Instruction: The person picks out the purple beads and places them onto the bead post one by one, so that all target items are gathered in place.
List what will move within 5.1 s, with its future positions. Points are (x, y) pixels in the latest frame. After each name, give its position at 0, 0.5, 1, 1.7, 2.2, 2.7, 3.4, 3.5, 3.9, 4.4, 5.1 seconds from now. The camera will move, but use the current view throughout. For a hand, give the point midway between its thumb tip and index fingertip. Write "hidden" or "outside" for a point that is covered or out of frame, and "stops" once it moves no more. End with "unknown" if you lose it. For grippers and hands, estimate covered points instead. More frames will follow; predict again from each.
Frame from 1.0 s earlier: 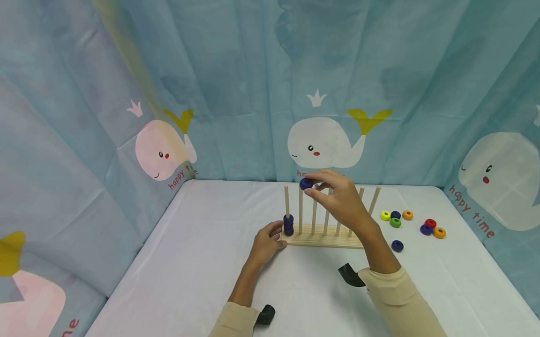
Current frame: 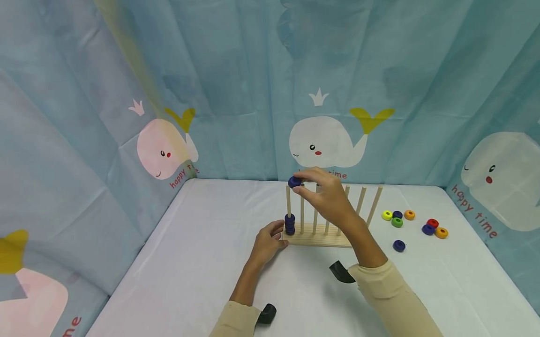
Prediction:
dark purple bead: (295, 183) (290, 183) (288, 185) (289, 213) stops
right hand: (289, 184) (284, 185) (283, 184) (298, 182) (321, 183) (346, 186) (379, 199) (381, 201) (390, 209) (394, 220) (393, 237)

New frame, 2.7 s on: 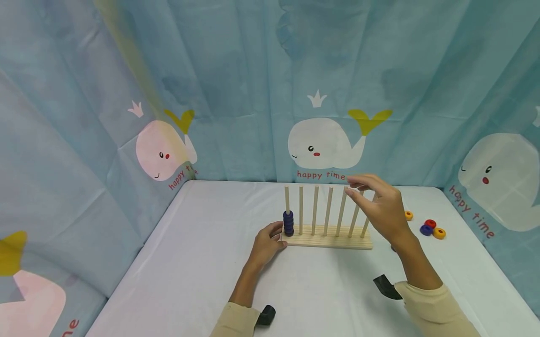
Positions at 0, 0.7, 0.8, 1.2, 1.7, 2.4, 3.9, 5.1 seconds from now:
dark purple bead: (393, 248) (393, 248) (393, 248) (393, 248) (393, 248) (393, 248) (399, 241) (404, 211)
right hand: (345, 187) (377, 200) (379, 202) (388, 210) (392, 221) (392, 238) (394, 241) (402, 212)

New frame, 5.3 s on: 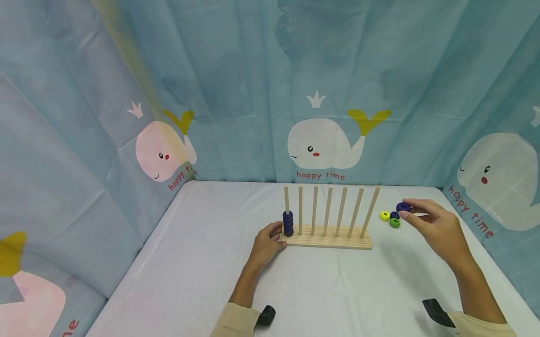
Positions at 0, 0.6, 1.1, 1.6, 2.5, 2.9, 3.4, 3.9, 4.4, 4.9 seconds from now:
dark purple bead: (403, 208) (400, 199) (390, 192) (376, 187) (340, 181) (329, 178) (316, 179) (306, 181) (295, 183) (289, 185)
right hand: (401, 209) (398, 202) (389, 195) (374, 191) (338, 182) (326, 180) (311, 181) (300, 182) (290, 184) (285, 185)

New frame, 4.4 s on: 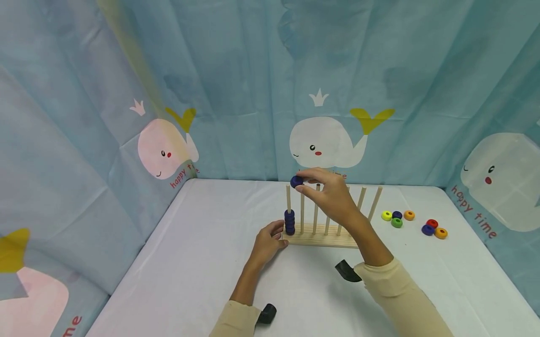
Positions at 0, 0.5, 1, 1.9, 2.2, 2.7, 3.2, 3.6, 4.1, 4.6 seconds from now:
dark purple bead: (297, 182) (291, 184) (288, 184) (289, 208) stops
right hand: (291, 182) (287, 184) (283, 184) (302, 181) (316, 181) (343, 183) (370, 187) (387, 189) (403, 188) (416, 193)

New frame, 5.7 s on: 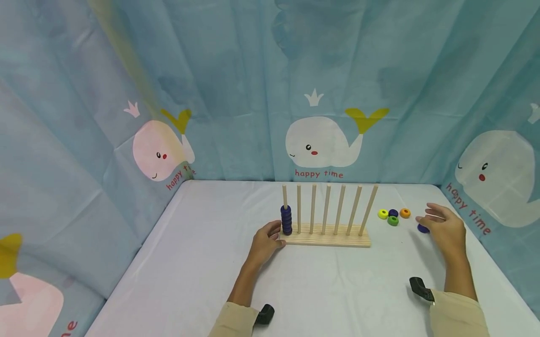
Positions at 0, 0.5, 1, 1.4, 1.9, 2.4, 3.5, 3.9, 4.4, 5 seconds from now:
purple bead: (424, 228) (424, 228) (418, 225) (412, 227) (411, 228) (411, 222) (404, 200) (403, 192) (396, 188) (384, 179)
right hand: (423, 211) (424, 216) (418, 220) (414, 225) (412, 228) (411, 223) (403, 198) (404, 191) (396, 187) (382, 180)

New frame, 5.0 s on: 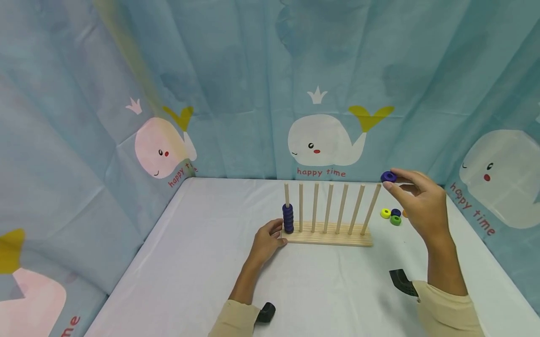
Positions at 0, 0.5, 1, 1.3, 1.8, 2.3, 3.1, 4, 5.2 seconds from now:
purple bead: (388, 178) (369, 176) (346, 177) (335, 177) (323, 179) (313, 179) (296, 179) (287, 182) (288, 202)
right hand: (386, 179) (366, 178) (342, 178) (332, 178) (319, 180) (308, 181) (291, 182) (282, 182) (319, 176)

